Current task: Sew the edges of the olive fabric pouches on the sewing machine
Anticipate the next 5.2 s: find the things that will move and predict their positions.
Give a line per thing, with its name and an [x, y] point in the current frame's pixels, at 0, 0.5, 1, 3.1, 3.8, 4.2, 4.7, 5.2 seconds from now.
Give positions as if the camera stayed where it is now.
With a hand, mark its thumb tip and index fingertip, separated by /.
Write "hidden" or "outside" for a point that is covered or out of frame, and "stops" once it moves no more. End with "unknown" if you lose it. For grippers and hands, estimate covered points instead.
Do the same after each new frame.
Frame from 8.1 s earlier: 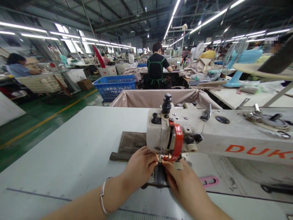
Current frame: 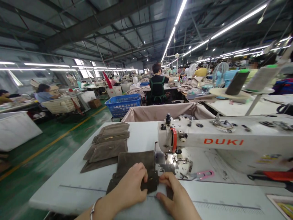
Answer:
olive fabric pouch: [135, 170] [155, 197] [166, 207] [144, 163] stops
left hand: [143, 191]/[147, 183] [148, 193]/[155, 182] [160, 219]/[163, 192] [162, 149]/[163, 147] [164, 164]/[170, 161] [164, 164]/[170, 162] [164, 167]/[169, 166] [165, 164]/[169, 165]
right hand: [163, 197]/[161, 182] [165, 193]/[162, 192] [174, 204]/[181, 210] [167, 168]/[162, 168] [170, 176]/[166, 173] [170, 172]/[165, 169] [171, 172]/[165, 170] [173, 173]/[165, 169]

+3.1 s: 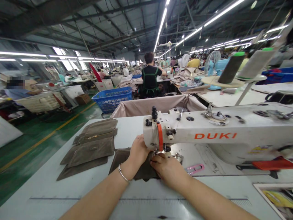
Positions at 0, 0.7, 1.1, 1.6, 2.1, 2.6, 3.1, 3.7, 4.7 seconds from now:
olive fabric pouch: [130, 164] [133, 161] [133, 162] [132, 165] [132, 163] [134, 164] [137, 163] [137, 165] [139, 157]
left hand: [151, 146]/[153, 144] [153, 163]/[159, 159] [153, 162]/[159, 159] [153, 165]/[158, 164] [153, 163]/[158, 163] [158, 187]/[160, 167] [148, 168]/[155, 163] [157, 178]/[163, 171] unknown
right hand: [155, 166]/[150, 166] [159, 174]/[154, 172] [159, 170]/[154, 168] [160, 171]/[153, 169] [161, 172]/[154, 168] [181, 176]/[163, 173] [163, 177]/[160, 173] [160, 181]/[163, 187] [166, 179]/[162, 181]

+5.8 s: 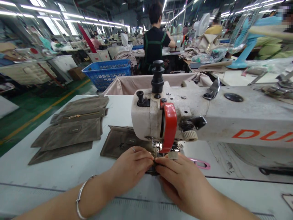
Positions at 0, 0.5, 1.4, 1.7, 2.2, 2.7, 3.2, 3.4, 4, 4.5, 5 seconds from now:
olive fabric pouch: [127, 145] [125, 133] [117, 149] [117, 150] [125, 179] [133, 185] [137, 188] [137, 184] [136, 178] [137, 184] [137, 182]
left hand: [152, 163]/[156, 166] [151, 147]/[151, 152] [149, 148]/[152, 150] [144, 154]/[155, 151] [144, 153]/[152, 155] [145, 154]/[151, 156] [147, 159]/[154, 158] [152, 161]/[157, 162] [125, 167]/[119, 160] [102, 172]/[113, 170] outside
right hand: [166, 179]/[154, 173] [163, 176]/[153, 161] [162, 176]/[152, 165] [162, 175]/[152, 165] [164, 183]/[152, 172] [156, 185]/[158, 190] [158, 187]/[160, 191] [157, 187]/[159, 191] [163, 191]/[152, 183] [158, 193]/[159, 199] outside

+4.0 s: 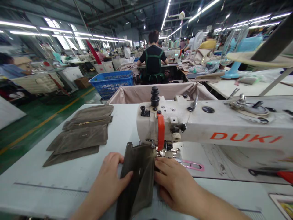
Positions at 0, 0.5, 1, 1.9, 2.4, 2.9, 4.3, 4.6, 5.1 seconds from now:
olive fabric pouch: [138, 177] [139, 182] [140, 180] [141, 180] [138, 177] [138, 165] [137, 141] stops
pink thread snips: [190, 165] [190, 165] [190, 165] [190, 165] [190, 165] [190, 165] [181, 163] [172, 168] [160, 170]
left hand: [129, 168]/[123, 162] [111, 170]/[119, 171] outside/[159, 215] outside outside [148, 203]/[152, 207] [150, 159]/[160, 159] [149, 161]/[160, 161] [151, 159]/[157, 162]
right hand: [162, 189]/[153, 182] [158, 191]/[158, 196] outside outside outside [158, 205]/[154, 203] [187, 168]/[184, 165] [178, 173]/[177, 177] [162, 174]/[163, 180]

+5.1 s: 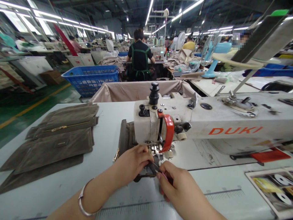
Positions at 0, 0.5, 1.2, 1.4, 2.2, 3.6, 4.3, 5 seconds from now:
olive fabric pouch: [130, 142] [130, 141] [131, 140] [130, 140] [131, 144] [127, 132] [125, 169] [130, 173]
pink thread snips: [159, 170] [157, 167] [154, 164] [157, 168] [196, 171] stops
left hand: [147, 160]/[154, 162] [147, 159]/[150, 161] [145, 158]/[151, 160] [145, 159]/[151, 160] [149, 163]/[154, 166] [146, 149]/[149, 150] [146, 165]/[147, 169] [149, 162]/[154, 163]
right hand: [161, 174]/[163, 181] [158, 171]/[159, 177] [156, 168]/[154, 171] [158, 171]/[160, 176] [161, 173]/[153, 170] [161, 163]/[151, 156] [163, 167]/[152, 162] [161, 176]/[151, 174]

